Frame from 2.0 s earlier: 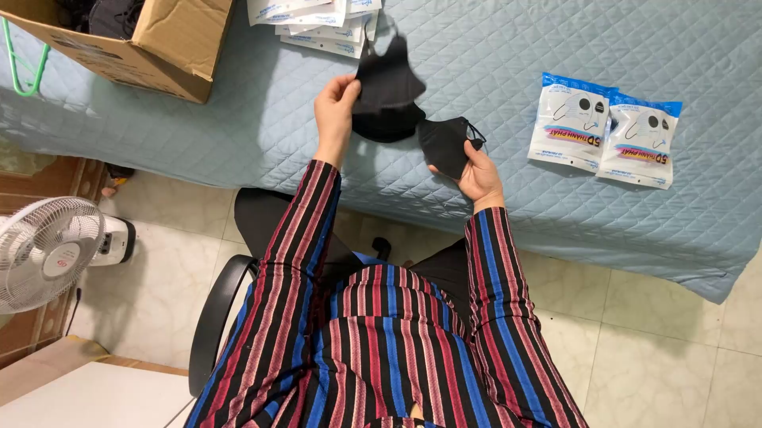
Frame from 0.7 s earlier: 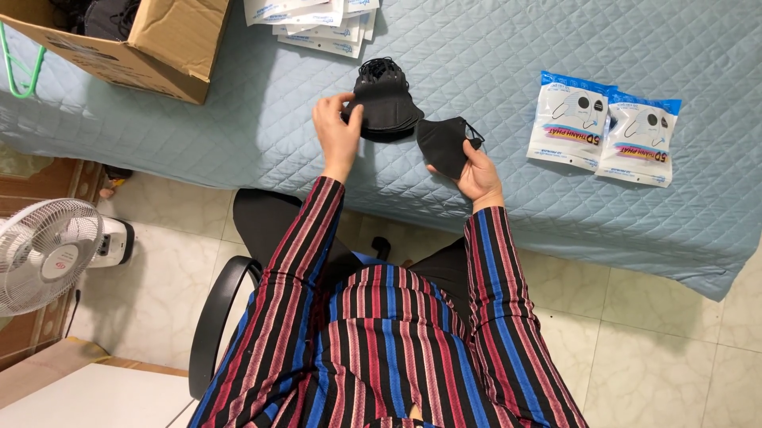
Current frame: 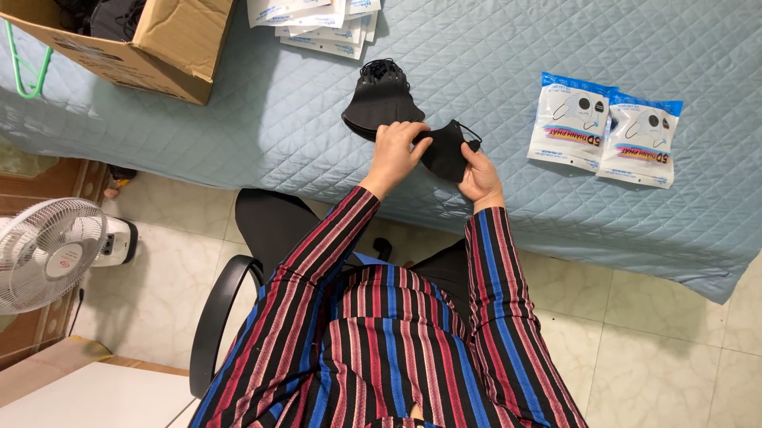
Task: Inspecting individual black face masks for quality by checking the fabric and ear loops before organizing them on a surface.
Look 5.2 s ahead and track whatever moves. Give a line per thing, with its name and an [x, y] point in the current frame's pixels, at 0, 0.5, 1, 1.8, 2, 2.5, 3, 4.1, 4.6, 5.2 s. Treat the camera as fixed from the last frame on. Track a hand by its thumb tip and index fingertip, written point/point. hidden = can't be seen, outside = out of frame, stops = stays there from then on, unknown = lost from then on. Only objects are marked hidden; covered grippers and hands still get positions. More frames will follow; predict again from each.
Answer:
stack of black face masks: [382, 102] [382, 102] [382, 102] [390, 106] [384, 105] [388, 118] [389, 125] [376, 170] [386, 170] [386, 183]
single black face mask: [446, 151] [443, 148] [391, 100] hidden hidden hidden hidden hidden hidden hidden
left hand: [432, 140]/[428, 129] [423, 138]/[427, 131] [361, 104]/[362, 92] [371, 110]/[353, 105] [372, 116]/[355, 109] [384, 129]/[372, 116] [389, 139]/[380, 130] [377, 133]/[371, 123] [364, 125]/[353, 96] [405, 169]/[404, 132]
right hand: [461, 144]/[450, 132] [465, 142]/[455, 130] [467, 139]/[448, 125] [424, 125]/[434, 103] [410, 127]/[416, 105] [435, 124]/[459, 102] [400, 140]/[423, 109] [384, 173]/[386, 153] [396, 165]/[398, 151] [391, 169]/[393, 159]

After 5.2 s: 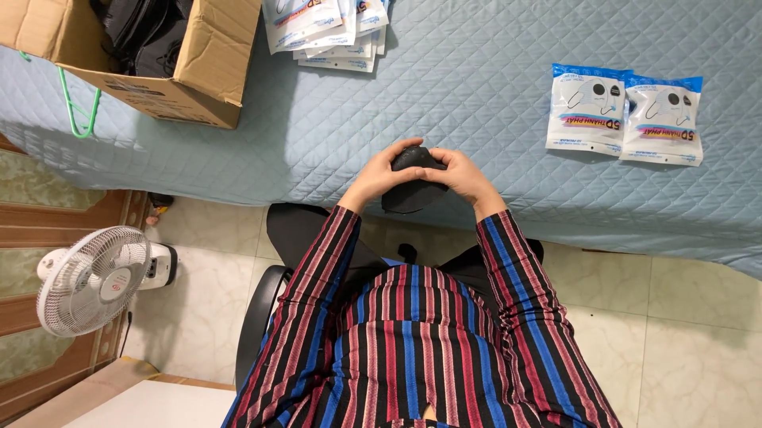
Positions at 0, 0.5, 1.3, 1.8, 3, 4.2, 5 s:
stack of black face masks: [414, 181] [411, 177] [413, 158] [389, 142] [331, 121] [337, 121] [337, 122]
blue and white mask pouch: [301, 17] [301, 17] [301, 17] [301, 17] outside [447, 99] [456, 95]
left hand: [427, 173]/[422, 139] [425, 178]/[415, 156] [430, 162]/[411, 133] [400, 150]/[383, 135] [338, 125]/[326, 116] [345, 124]/[327, 115] [346, 122]/[326, 110]
right hand: [413, 175]/[414, 165] [418, 156]/[434, 131] [425, 142]/[425, 135] [420, 146]/[422, 133] [319, 16]/[327, 10] [437, 168]/[433, 157] [442, 132]/[442, 130]

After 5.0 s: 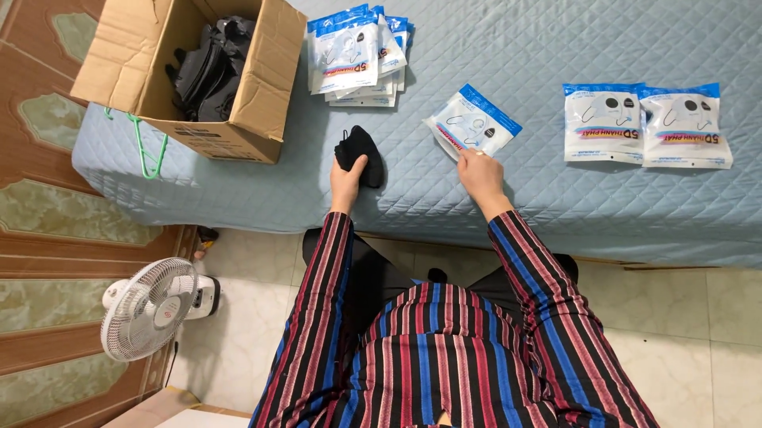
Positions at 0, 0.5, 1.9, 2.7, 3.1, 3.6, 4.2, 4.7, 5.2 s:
stack of black face masks: [361, 156] [409, 174] [424, 191] [426, 200] [430, 194] [429, 185] hidden hidden hidden
blue and white mask pouch: [473, 124] [469, 126] [462, 156] [468, 162] [461, 160] [463, 156] [449, 160] [446, 164] [449, 152]
left hand: [369, 155]/[350, 145] [418, 173]/[404, 154] [430, 172]/[429, 170] [438, 180]/[439, 182] [428, 172]/[427, 176] [437, 190]/[437, 173] [443, 179]/[443, 174] [435, 179]/[434, 174] [434, 179]/[435, 175]
right hand: [461, 159]/[461, 156] [457, 161]/[465, 161] [437, 183]/[443, 187] [435, 181]/[444, 186] [437, 181]/[445, 185] [438, 180]/[447, 183] [424, 194]/[433, 195] [426, 213]/[431, 178] [466, 182]/[498, 165]

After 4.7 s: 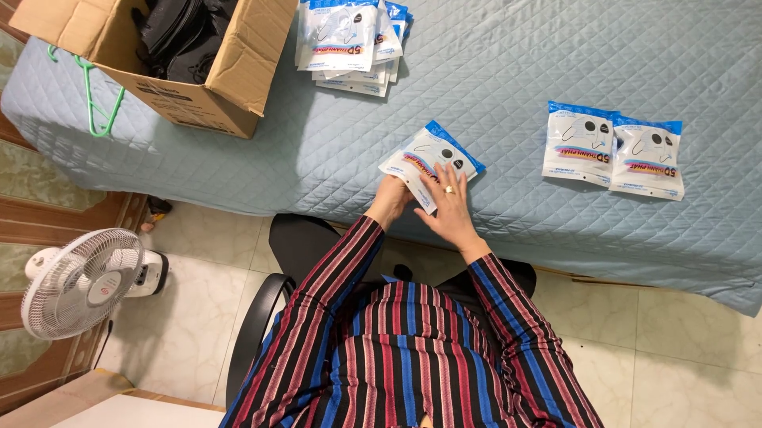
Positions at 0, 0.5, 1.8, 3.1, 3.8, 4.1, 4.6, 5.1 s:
blue and white mask pouch: [433, 163] [437, 152] [477, 143] [511, 133] [509, 130] [509, 130] [509, 130] [512, 125]
left hand: [421, 177]/[420, 172] [423, 175]/[424, 172] [403, 158]/[407, 154] [410, 170]/[401, 145] stops
right hand: [410, 209]/[419, 174] [451, 182]/[481, 171] [482, 160]/[484, 162] [509, 155]/[497, 159] [518, 143]/[550, 132] [518, 143]/[549, 130] [517, 142]/[555, 125] [478, 151]/[497, 116]

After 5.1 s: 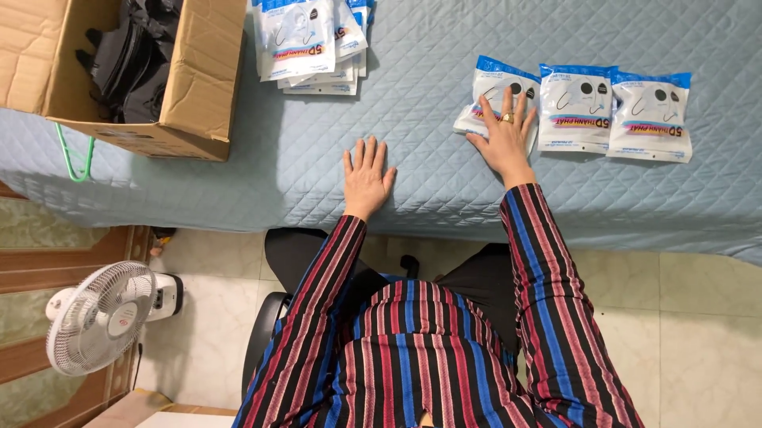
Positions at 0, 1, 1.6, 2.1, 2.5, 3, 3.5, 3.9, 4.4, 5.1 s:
left hand: [396, 168]/[384, 142] [396, 168]/[384, 142] [395, 168]/[384, 142] [393, 168]/[382, 142] [394, 167]/[383, 141] [394, 167]/[383, 142] [395, 168]/[383, 142] [395, 169]/[384, 144] [395, 170]/[384, 145] [366, 158]/[370, 143]
right hand: [465, 135]/[481, 95] [482, 142]/[501, 83] [495, 146]/[533, 94] [579, 124]/[621, 106] [572, 127]/[617, 108] [562, 107]/[615, 81] [494, 112]/[530, 84] [508, 99]/[544, 78] [437, 118]/[465, 80] [388, 162]/[391, 135]

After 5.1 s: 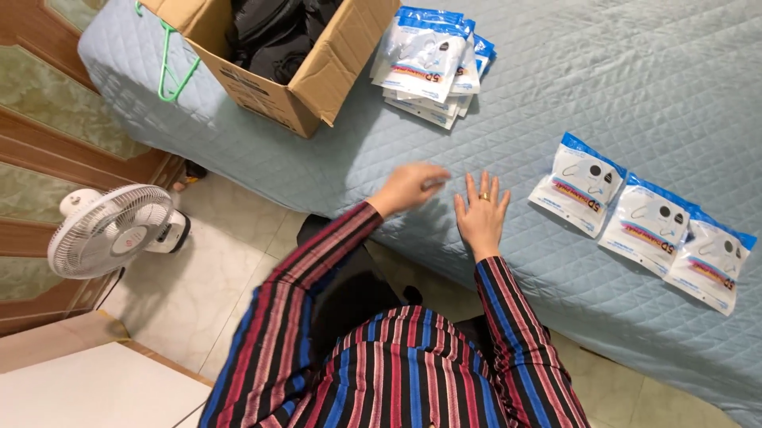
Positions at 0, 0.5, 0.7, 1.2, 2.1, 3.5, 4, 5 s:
stack of black face masks: hidden hidden hidden outside [429, 209] [487, 165] [485, 200] [487, 197]
left hand: [441, 186]/[451, 174] [312, 22]/outside [307, 30]/outside [266, 1]/outside [431, 210]/[433, 192] [470, 179]/[495, 165] [462, 220]/[492, 211] [454, 201]/[451, 175]
right hand: [455, 197]/[468, 174] [461, 194]/[473, 173] [460, 194]/[473, 174] [462, 193]/[474, 173] [484, 200]/[489, 185] [522, 211]/[489, 208] [510, 204]/[489, 203] [499, 206]/[499, 197]

